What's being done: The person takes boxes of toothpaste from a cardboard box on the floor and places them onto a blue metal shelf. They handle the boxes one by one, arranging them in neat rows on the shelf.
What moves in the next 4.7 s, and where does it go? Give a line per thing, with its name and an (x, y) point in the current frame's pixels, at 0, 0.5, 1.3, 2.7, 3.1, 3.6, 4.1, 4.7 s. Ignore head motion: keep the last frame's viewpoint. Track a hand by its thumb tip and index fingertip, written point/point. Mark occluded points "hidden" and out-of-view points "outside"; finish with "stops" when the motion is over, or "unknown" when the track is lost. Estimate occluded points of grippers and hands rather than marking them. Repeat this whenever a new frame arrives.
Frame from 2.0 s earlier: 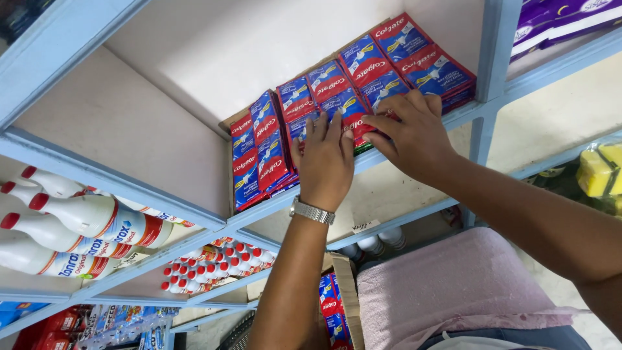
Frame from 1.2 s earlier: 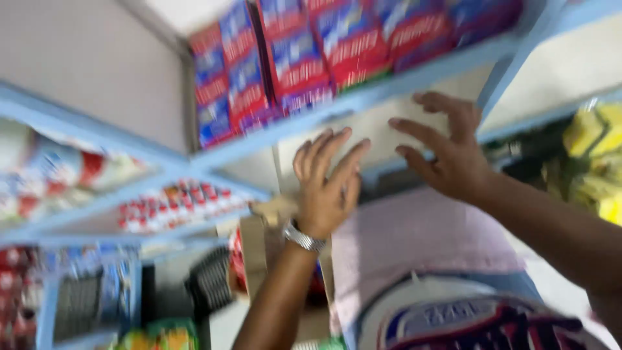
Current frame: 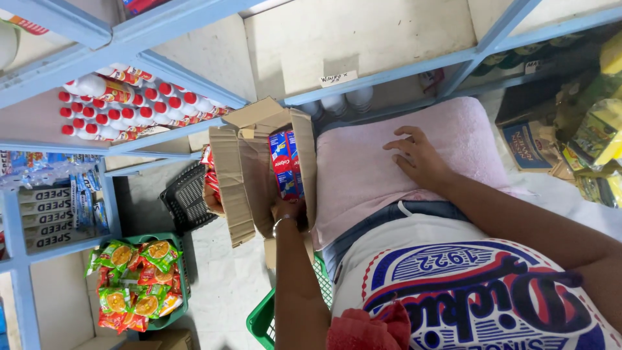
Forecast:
red and blue Colgate sachet strip: (282, 166) (282, 164) (386, 159) (454, 126) (425, 151) (433, 162) (452, 149) outside
left hand: (306, 199)/(276, 196) (285, 185)/(273, 186) (400, 184)/(384, 153) (420, 180)/(411, 157) (404, 186)/(394, 177) (426, 192)/(390, 158) (421, 163)/(417, 147) (429, 31)/outside
right hand: (396, 159)/(388, 150) (398, 156)/(390, 149) (406, 138)/(387, 151) (457, 158)/(438, 146) (438, 174)/(443, 138) (435, 175)/(428, 165) (452, 152)/(442, 128) (482, 110)/(488, 62)

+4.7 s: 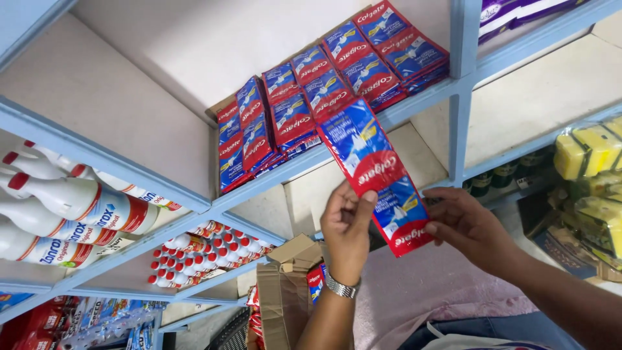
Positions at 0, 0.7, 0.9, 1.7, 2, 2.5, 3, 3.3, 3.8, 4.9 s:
red and blue Colgate sachet strip: (375, 175) (250, 160) (241, 167) (233, 135) (230, 133) (237, 153) stops
red and blue Colgate sachet strip: (316, 284) (316, 284) (316, 284) (316, 284) (316, 284) (316, 284) (316, 284) (316, 284) (316, 303) (309, 296)
left hand: (370, 194)/(360, 176) (226, 154)/(230, 144) (215, 156)/(223, 150) (228, 144)/(225, 139) (227, 141)/(223, 136) (222, 138)/(213, 125) (323, 277)/(320, 266) (338, 316)/(327, 309) (352, 330)/(332, 326) (311, 303)/(309, 300)
right hand: (431, 229)/(424, 200) (312, 228)/(284, 192) (293, 230)/(266, 192) (278, 229)/(263, 184) (296, 236)/(279, 196) (318, 238)/(298, 198) (384, 287)/(370, 267) (385, 308)/(371, 291) (394, 332)/(378, 313) (388, 327)/(374, 309)

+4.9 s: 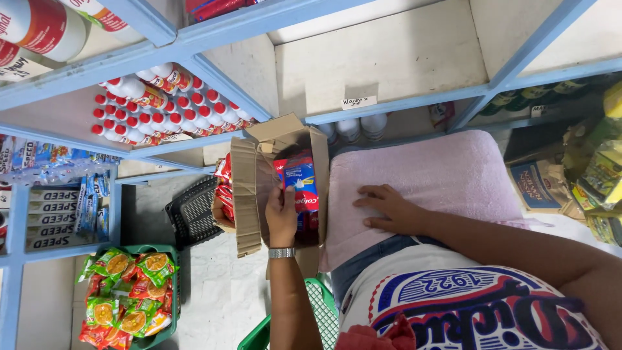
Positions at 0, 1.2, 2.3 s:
red and blue Colgate sachet strip: (299, 183) hidden outside
left hand: (290, 188)/(288, 184) (334, 180)/(324, 124) (404, 28)/(404, 7)
right hand: (367, 225)/(356, 205) (414, 213)/(412, 197) (454, 99)/(509, 1)

